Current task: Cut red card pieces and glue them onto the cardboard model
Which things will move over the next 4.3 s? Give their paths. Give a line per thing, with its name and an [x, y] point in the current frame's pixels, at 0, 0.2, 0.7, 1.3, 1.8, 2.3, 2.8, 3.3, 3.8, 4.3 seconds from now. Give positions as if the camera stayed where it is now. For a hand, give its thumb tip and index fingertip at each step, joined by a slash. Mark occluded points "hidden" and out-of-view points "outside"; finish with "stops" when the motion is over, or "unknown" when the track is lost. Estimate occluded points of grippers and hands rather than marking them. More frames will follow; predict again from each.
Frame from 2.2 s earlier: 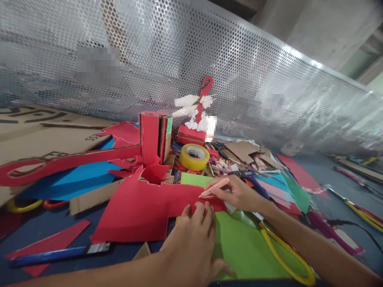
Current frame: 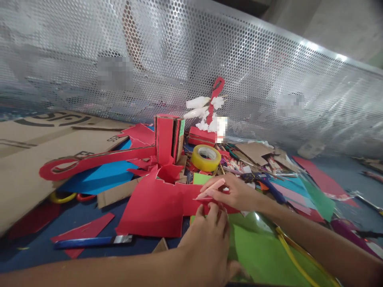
pink marker pen: [211, 188] [203, 191] [200, 190] [201, 189] [200, 189] [197, 190] [206, 188] [216, 177] [227, 177] [229, 177]
left hand: [251, 271]/[227, 217] [251, 272]/[227, 216] [251, 271]/[227, 215] [249, 269]/[226, 218] [250, 271]/[227, 218] [250, 271]/[227, 220] [251, 272]/[227, 219] [251, 274]/[228, 218] [247, 266]/[227, 216] [246, 264]/[227, 216]
right hand: [207, 194]/[198, 200] [202, 197]/[190, 200] [199, 196]/[188, 202] [199, 194]/[189, 202] [198, 193]/[188, 199] [194, 195]/[185, 203] [203, 193]/[194, 200] [213, 182]/[202, 182] [230, 188]/[226, 190] [232, 191]/[228, 191]

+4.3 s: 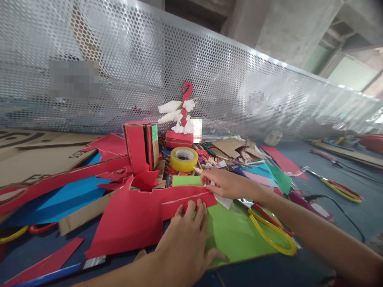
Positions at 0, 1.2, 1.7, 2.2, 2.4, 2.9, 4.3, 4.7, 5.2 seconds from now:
pink marker pen: [204, 175] [226, 180] [232, 181] [233, 180] stops
large notched red card sheet: [145, 212] [163, 204] [169, 205] [176, 190] [178, 189] [179, 189] [176, 189] stops
narrow red card strip: [187, 203] [202, 202] [209, 203] [209, 202] stops
left hand: [224, 251]/[207, 211] [234, 263]/[213, 212] [235, 269]/[211, 214] unknown
right hand: [208, 187]/[204, 187] [226, 195]/[227, 189] [230, 196]/[233, 190] [230, 193]/[233, 189] [230, 193]/[233, 190] [230, 192]/[232, 189] [231, 192]/[232, 187] stops

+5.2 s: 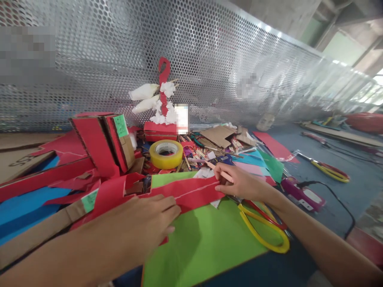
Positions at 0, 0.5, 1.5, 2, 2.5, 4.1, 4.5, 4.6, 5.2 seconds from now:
pink marker pen: [221, 173] [222, 174] [179, 190] [180, 193] [180, 194] [215, 171] [202, 165] [200, 166] [215, 146]
large notched red card sheet: [151, 193] [141, 217] [145, 234] stops
narrow red card strip: [196, 197] [192, 199] hidden hidden hidden hidden [197, 197] [197, 196] [174, 171]
left hand: [169, 225]/[181, 218] [206, 256]/[186, 217] [207, 261]/[187, 217] [205, 259]/[186, 216] [213, 267]/[188, 216] unknown
right hand: [218, 189]/[219, 181] [217, 189]/[218, 183] [165, 199]/[169, 201] [169, 202]/[167, 207] [171, 204]/[169, 210] [211, 172]/[199, 171] [206, 166]/[192, 163] [208, 164]/[194, 161] [214, 153]/[206, 149]

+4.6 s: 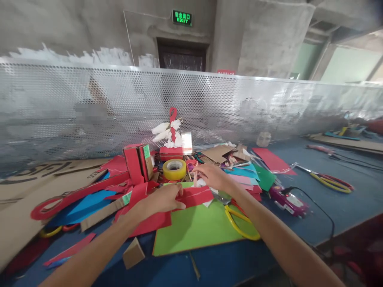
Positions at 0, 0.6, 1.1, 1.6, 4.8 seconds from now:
pink marker pen: [196, 175] [204, 161] hidden hidden hidden
large notched red card sheet: [156, 215] [156, 215] [156, 215] [156, 215] [149, 177]
narrow red card strip: [194, 198] [178, 179] [171, 181] [170, 184] [169, 190]
scissors with yellow and red handles: [236, 216] [236, 216] [236, 216] [236, 216] [221, 200]
left hand: [183, 206]/[180, 198] [168, 184]/[163, 181] [163, 178]/[165, 179] [156, 179]/[160, 177] [161, 167]/[158, 170]
right hand: [202, 174]/[191, 172] [204, 165]/[198, 163] [210, 185]/[207, 189] [196, 200]/[192, 191] [220, 202]/[208, 190]

